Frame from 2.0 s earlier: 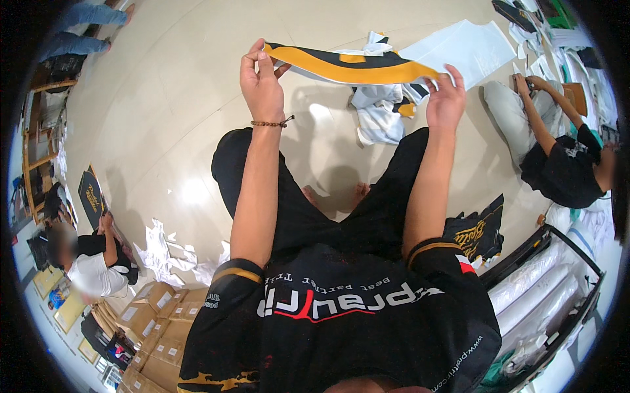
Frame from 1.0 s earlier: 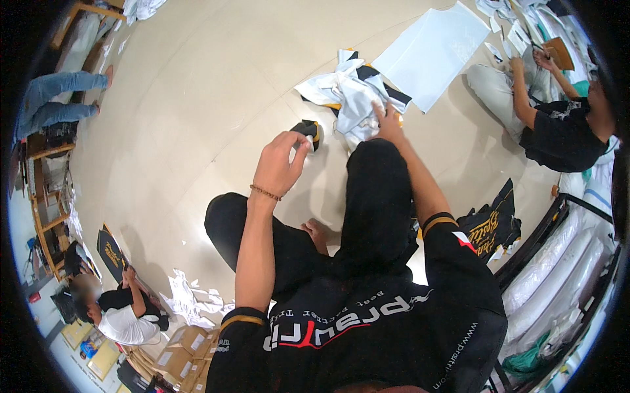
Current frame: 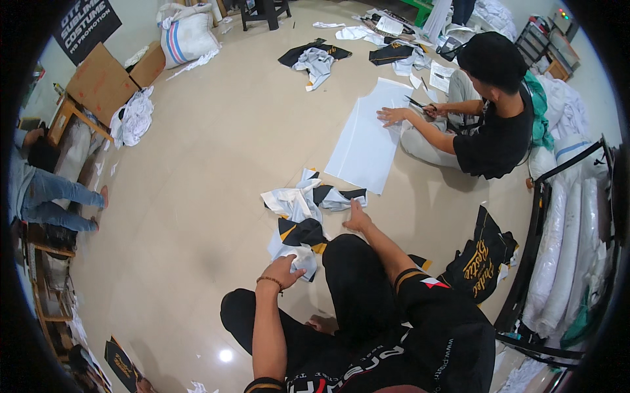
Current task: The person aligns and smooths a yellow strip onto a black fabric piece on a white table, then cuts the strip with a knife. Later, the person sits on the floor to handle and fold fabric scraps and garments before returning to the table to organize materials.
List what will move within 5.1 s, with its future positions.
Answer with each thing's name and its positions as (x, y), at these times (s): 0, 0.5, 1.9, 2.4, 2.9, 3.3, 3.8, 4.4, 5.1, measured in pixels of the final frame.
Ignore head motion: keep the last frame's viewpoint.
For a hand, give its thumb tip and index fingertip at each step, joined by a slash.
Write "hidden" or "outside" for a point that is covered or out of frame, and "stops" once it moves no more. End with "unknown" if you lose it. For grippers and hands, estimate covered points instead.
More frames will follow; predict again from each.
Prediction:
bunch of pale grey, black and yellow fabric pieces: (298, 204) (312, 211) (319, 213) (319, 213) hidden hidden hidden hidden hidden
left hand: (305, 270)/(294, 257) (299, 268)/(291, 253) outside (306, 337)/(290, 318) (506, 392)/(498, 383) unknown
right hand: (341, 226)/(350, 199) (374, 272)/(376, 254) (373, 377)/(377, 373) outside outside outside outside unknown

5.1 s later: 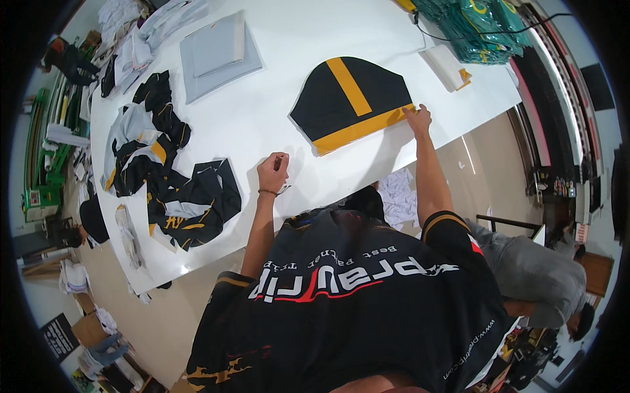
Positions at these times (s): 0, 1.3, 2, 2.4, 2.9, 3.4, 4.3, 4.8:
black sleeve panel with yellow stripes and grey reverse: (351, 103) (324, 103) (326, 110) (324, 108) (324, 108) (320, 103) (282, 36) (285, 30)
left hand: (287, 157)/(287, 158) (310, 121)/(316, 128) (315, 145)/(292, 131) (333, 148)/(315, 126) (333, 158)/(318, 132) (331, 156)/(315, 132) (330, 156)/(317, 141) (221, 185)/(207, 188)
right hand: (402, 108)/(420, 105) (334, 143)/(332, 129) (356, 120)/(364, 112) (351, 119)/(361, 112) (345, 117)/(356, 120) (341, 97)/(347, 97) (299, 27)/(309, 32) (335, 84)/(339, 81)

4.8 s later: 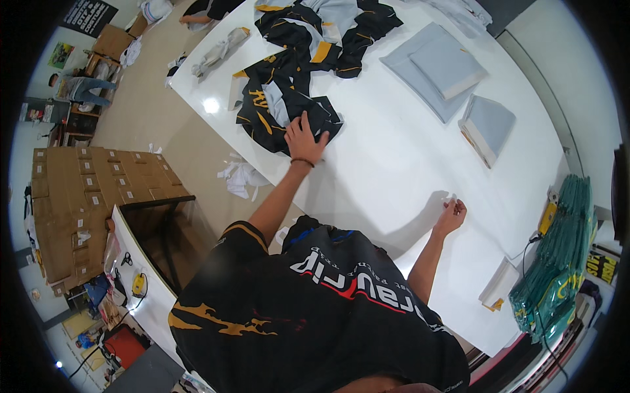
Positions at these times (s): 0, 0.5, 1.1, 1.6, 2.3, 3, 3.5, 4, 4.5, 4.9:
black jersey panel with yellow lettering and grey reverse: (285, 116) (344, 172) (407, 204) (396, 136) stops
long white fabric offcut: hidden hidden hidden hidden hidden hidden hidden hidden (364, 241) (373, 275)
left hand: (320, 129)/(312, 116) (371, 209)/(380, 204) (376, 178)/(386, 181) (397, 110)/(388, 87) (404, 203)/(423, 189) (409, 167)/(420, 152) (407, 242)/(424, 233) (415, 247)/(431, 227) (416, 249)/(433, 228) (411, 241)/(428, 229)
right hand: (454, 198)/(457, 199) (377, 193)/(388, 170) (444, 221)/(448, 206) (363, 268)/(372, 257) (320, 280)/(317, 278) (321, 262)/(329, 269) (315, 262)/(313, 263) (341, 245)/(338, 244) (372, 247)/(371, 247) (347, 259)/(347, 259)

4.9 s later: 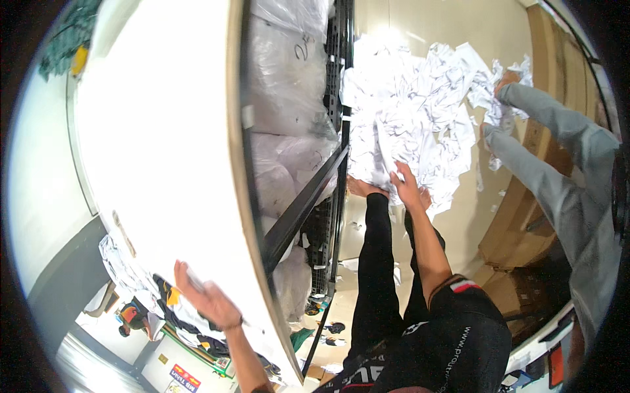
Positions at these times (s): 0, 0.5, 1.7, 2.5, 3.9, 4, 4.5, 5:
long white fabric offcut: (381, 135) (515, 303) hidden (40, 287) (187, 135) (185, 130) (165, 229) (200, 218)
left hand: (205, 280)/(180, 264) (217, 247)/(196, 237) (67, 333)/(46, 281) (127, 357)/(125, 343) (167, 244)/(154, 248) (175, 231)/(160, 226) (237, 258)/(208, 254) (192, 262)/(197, 262)

